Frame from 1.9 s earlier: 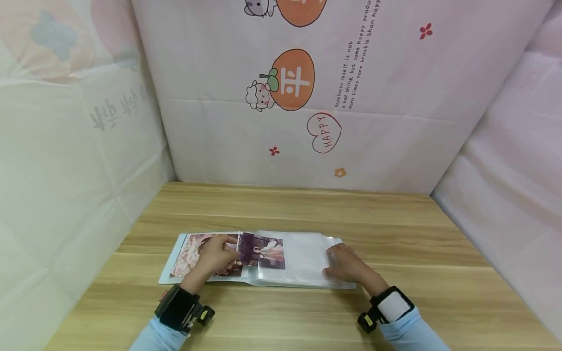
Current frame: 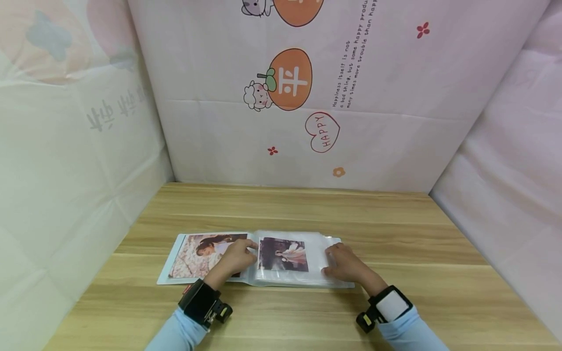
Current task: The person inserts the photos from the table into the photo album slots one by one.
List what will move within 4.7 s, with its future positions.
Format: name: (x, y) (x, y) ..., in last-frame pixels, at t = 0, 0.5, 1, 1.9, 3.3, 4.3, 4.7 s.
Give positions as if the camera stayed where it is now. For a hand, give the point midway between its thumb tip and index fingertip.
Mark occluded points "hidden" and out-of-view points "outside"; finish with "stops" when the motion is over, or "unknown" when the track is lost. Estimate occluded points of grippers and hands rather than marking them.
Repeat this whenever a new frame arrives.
left hand: (262, 254) (254, 247) (228, 240) (206, 238) (183, 238) (178, 246) (178, 240)

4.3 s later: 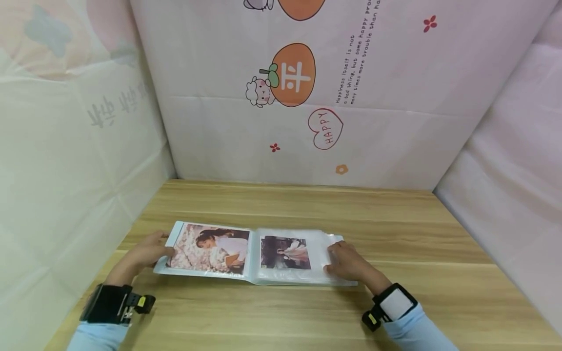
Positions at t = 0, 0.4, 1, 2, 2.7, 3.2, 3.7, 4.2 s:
light blue photo album: (255, 256) (256, 256) (257, 255) (259, 253) (271, 253) (281, 253) (291, 252) hidden
left hand: (180, 244) (179, 238) (185, 234) (218, 237) (245, 236) (260, 242) (267, 252) unknown
right hand: (334, 260) (335, 259) (339, 262) (348, 268) (350, 269) stops

